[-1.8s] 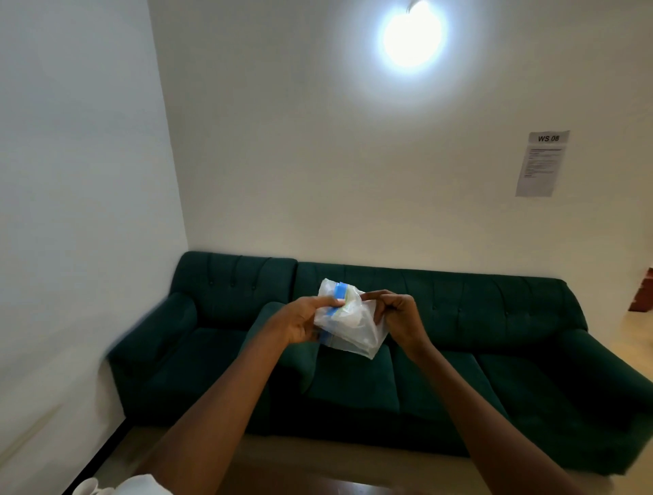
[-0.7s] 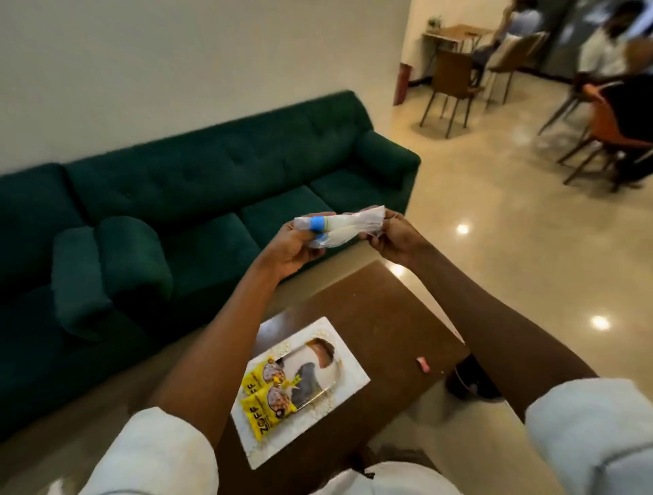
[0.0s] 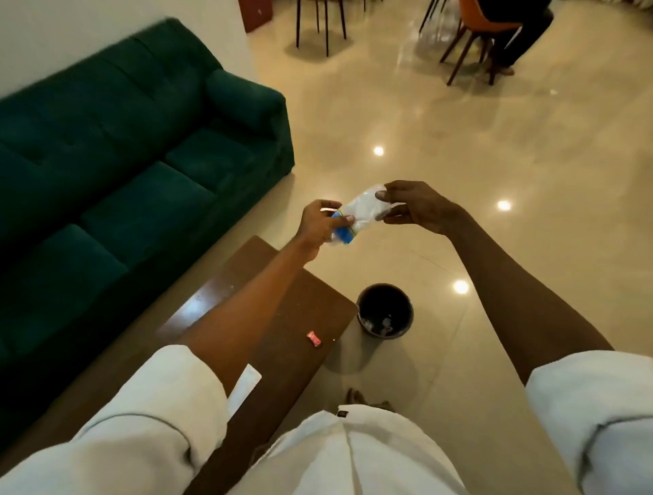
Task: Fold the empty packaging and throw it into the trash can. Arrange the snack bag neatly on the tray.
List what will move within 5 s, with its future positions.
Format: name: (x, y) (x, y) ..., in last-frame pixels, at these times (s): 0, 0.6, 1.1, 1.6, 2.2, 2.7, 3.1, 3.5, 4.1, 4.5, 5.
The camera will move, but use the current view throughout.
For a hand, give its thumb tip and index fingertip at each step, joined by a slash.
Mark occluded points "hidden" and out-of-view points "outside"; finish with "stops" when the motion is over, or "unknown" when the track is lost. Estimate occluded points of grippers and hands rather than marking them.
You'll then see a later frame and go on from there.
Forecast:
clear plastic packaging with blue label: (360, 211) (390, 304) (374, 313) (374, 313) hidden hidden hidden hidden hidden hidden hidden
left hand: (355, 220)/(340, 211) (368, 284)/(367, 284) (352, 298)/(354, 297) (312, 271)/(318, 271) outside outside outside outside/(7, 421) (126, 457)/(122, 461) (113, 443)/(112, 447) (103, 439)/(100, 444)
right hand: (378, 200)/(376, 201) (399, 293)/(401, 290) (385, 304)/(391, 294) (362, 269)/(362, 260) (80, 258)/(82, 216) outside outside (51, 393)/(58, 367) (147, 429)/(163, 416) (147, 411)/(156, 408) (150, 411)/(156, 397)

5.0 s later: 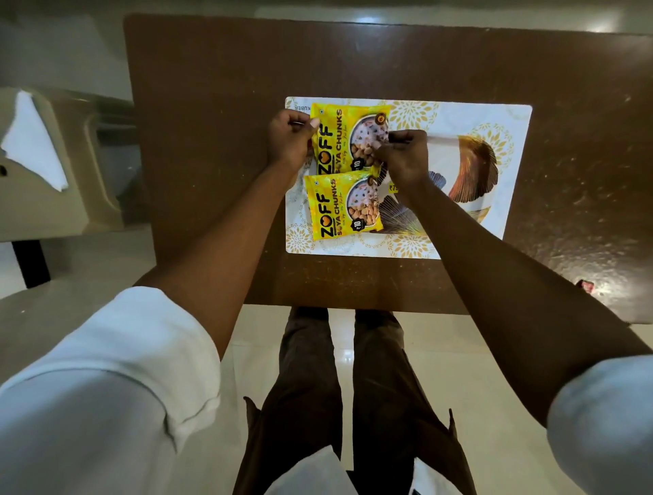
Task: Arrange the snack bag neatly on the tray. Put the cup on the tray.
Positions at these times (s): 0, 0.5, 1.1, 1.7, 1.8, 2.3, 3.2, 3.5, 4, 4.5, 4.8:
left hand: (314, 125)/(307, 125) (297, 158)/(295, 171) (316, 206)/(308, 201) (318, 208)/(307, 204) (319, 206)/(307, 204) (177, 50)/(182, 57) unknown
right hand: (377, 153)/(397, 143) (395, 177)/(399, 178) (380, 210)/(380, 213) (389, 206)/(386, 217) (393, 205)/(388, 211) outside/(284, 4) unknown

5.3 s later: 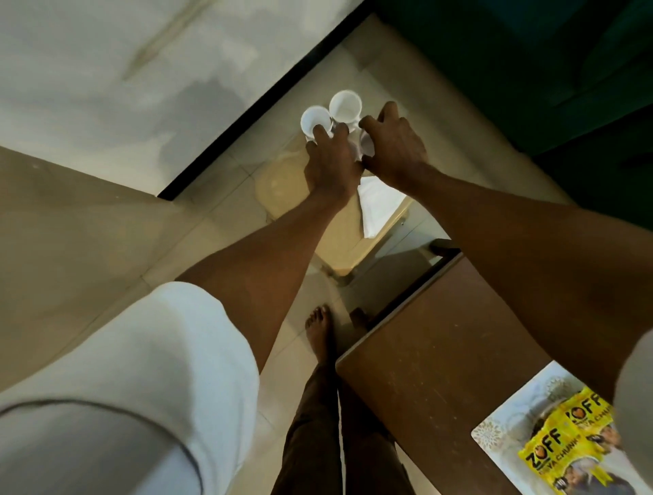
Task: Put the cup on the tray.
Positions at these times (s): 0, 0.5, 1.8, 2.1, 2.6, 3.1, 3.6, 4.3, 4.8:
small white cup: (348, 146) outside hidden outside outside outside outside stops
small white cup: (369, 143) outside hidden outside outside outside outside stops
left hand: (365, 152)/(344, 119) outside unknown
right hand: (361, 158)/(368, 121) outside unknown

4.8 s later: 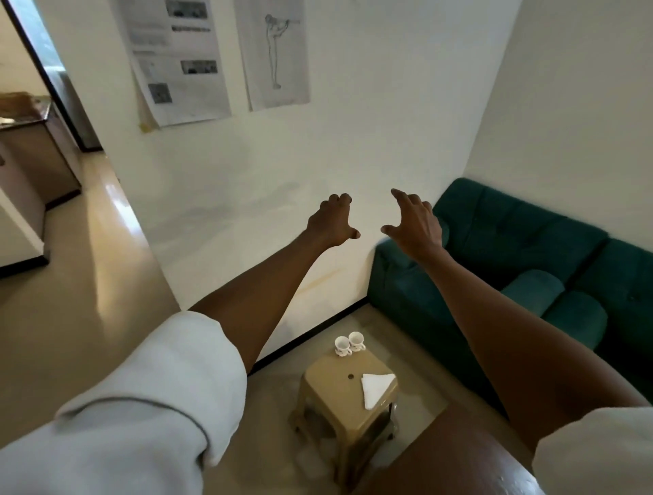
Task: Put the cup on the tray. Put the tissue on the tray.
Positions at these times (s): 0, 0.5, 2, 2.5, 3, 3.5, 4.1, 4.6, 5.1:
small white cup: (343, 345) (343, 345) (409, 255) (616, 257) outside outside outside outside outside
small white cup: (356, 340) (356, 340) (420, 252) (649, 255) outside outside outside outside outside
left hand: (358, 236)/(344, 203) (352, 311)/(337, 296) (417, 261)/(415, 250) (626, 271)/(627, 254) outside outside outside outside outside
right hand: (383, 230)/(396, 193) (361, 307)/(360, 282) (418, 259)/(424, 247) (619, 267)/(646, 253) outside outside outside outside outside

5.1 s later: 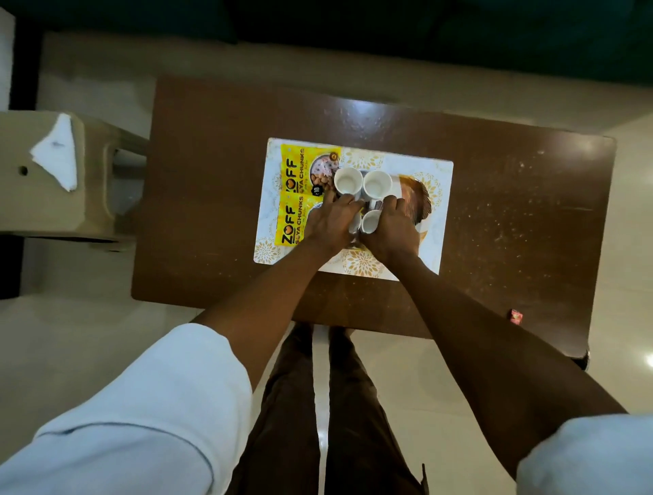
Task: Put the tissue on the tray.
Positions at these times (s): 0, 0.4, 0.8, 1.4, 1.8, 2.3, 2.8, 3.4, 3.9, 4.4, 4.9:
white folded tissue: (57, 153) (57, 153) (57, 153) (57, 153) (57, 153) (57, 153) (61, 145) (20, 111) hidden hidden outside
left hand: (352, 236)/(359, 203) (246, 22)/outside unknown
right hand: (358, 235)/(386, 204) outside unknown

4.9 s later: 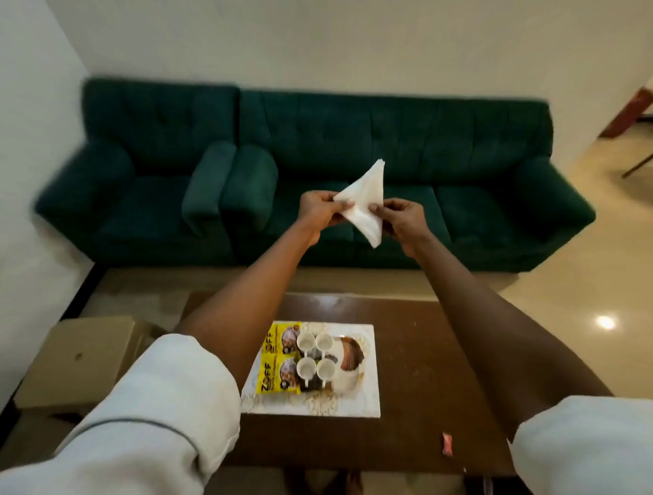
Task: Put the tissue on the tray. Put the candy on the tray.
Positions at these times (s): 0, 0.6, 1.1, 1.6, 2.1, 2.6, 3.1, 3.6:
white folded tissue: (365, 203) (351, 360) (346, 357) stops
red wrapped candy: (447, 444) (447, 444) (447, 444) (447, 444) (447, 444) (441, 434) (392, 382) (371, 367)
left hand: (349, 211)/(344, 209) (333, 373)/(333, 366) (340, 375)/(340, 368) (403, 379)/(404, 373) (438, 443)/(437, 438) (438, 439)/(436, 433) (394, 387)/(390, 382) (371, 372)/(373, 369)
right hand: (369, 214)/(372, 216) (359, 363)/(363, 364) (353, 360)/(361, 361) (411, 374)/(413, 373) (468, 452)/(466, 448) (446, 440)/(446, 435) (401, 387)/(398, 381) (377, 368)/(377, 364)

